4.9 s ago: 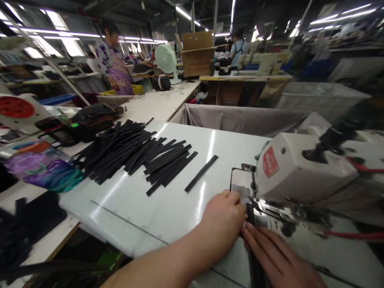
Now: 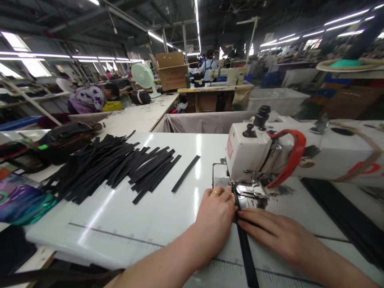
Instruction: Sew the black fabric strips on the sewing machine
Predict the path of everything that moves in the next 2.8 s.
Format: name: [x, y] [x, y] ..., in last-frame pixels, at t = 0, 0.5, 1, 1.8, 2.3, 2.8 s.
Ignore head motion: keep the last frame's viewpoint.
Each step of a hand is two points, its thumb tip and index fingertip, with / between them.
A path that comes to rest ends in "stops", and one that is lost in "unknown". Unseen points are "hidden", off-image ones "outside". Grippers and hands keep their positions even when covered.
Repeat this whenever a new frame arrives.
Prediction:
black fabric strip: [245, 246] [241, 243] [242, 240] [242, 237] [198, 183] [208, 239]
left hand: [235, 204]/[234, 203] [230, 204]/[235, 200] [232, 202]/[234, 199] [235, 199]/[233, 200] [199, 187]/[199, 182] [226, 232]/[224, 217]
right hand: [264, 232]/[241, 224] [264, 236]/[241, 223] [263, 230]/[239, 220] [261, 223]/[239, 217] [224, 225]/[216, 236] [228, 212]/[227, 218]

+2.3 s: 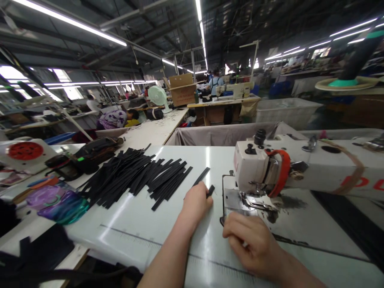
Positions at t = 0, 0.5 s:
black fabric strip: [209, 193] [219, 239]
left hand: [210, 197]/[210, 192] [234, 231]/[233, 222]
right hand: [234, 229]/[227, 240] [236, 217]/[236, 223]

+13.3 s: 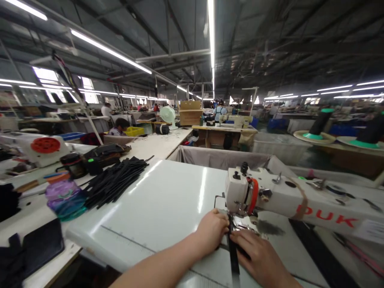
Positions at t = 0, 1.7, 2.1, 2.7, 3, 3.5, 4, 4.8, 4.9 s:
black fabric strip: [233, 254] [231, 228] [233, 251] [233, 242] [234, 244] [232, 232] [231, 221] stops

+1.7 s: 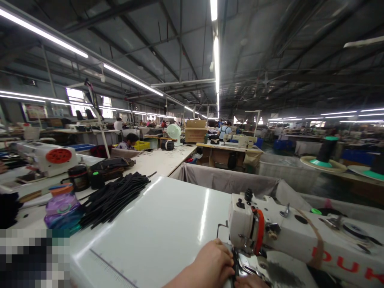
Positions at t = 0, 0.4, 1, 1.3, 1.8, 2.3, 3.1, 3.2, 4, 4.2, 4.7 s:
black fabric strip: [235, 270] outside outside outside [236, 276] [236, 260] [236, 259] [236, 259] [227, 227] [195, 235] outside
left hand: [234, 276]/[229, 277] [234, 276]/[232, 280] [232, 272]/[236, 274] [235, 274]/[237, 274] [234, 264]/[236, 272] [236, 266]/[238, 273] [235, 269]/[236, 270] [234, 267]/[235, 268] [230, 249]/[231, 251] [214, 242]/[214, 244] [233, 269]/[233, 266]

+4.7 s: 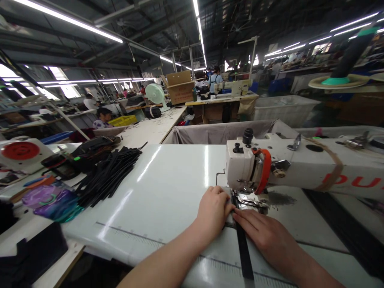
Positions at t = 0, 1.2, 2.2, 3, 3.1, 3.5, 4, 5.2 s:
black fabric strip: [243, 248] [243, 243] [243, 243] [238, 217] [237, 214] [235, 201] [235, 199] [214, 170]
left hand: [233, 205]/[233, 203] [234, 204]/[233, 212] [233, 204]/[233, 212] [235, 203]/[236, 208] [235, 203]/[236, 208] [235, 203]/[236, 211] [235, 204]/[236, 210] [215, 173]/[216, 168]
right hand: [251, 224]/[234, 217] [252, 224]/[235, 216] [250, 224]/[235, 217] [253, 229]/[243, 236] [253, 229]/[242, 235] [251, 216]/[239, 212] [252, 215]/[237, 206] [254, 218]/[240, 214]

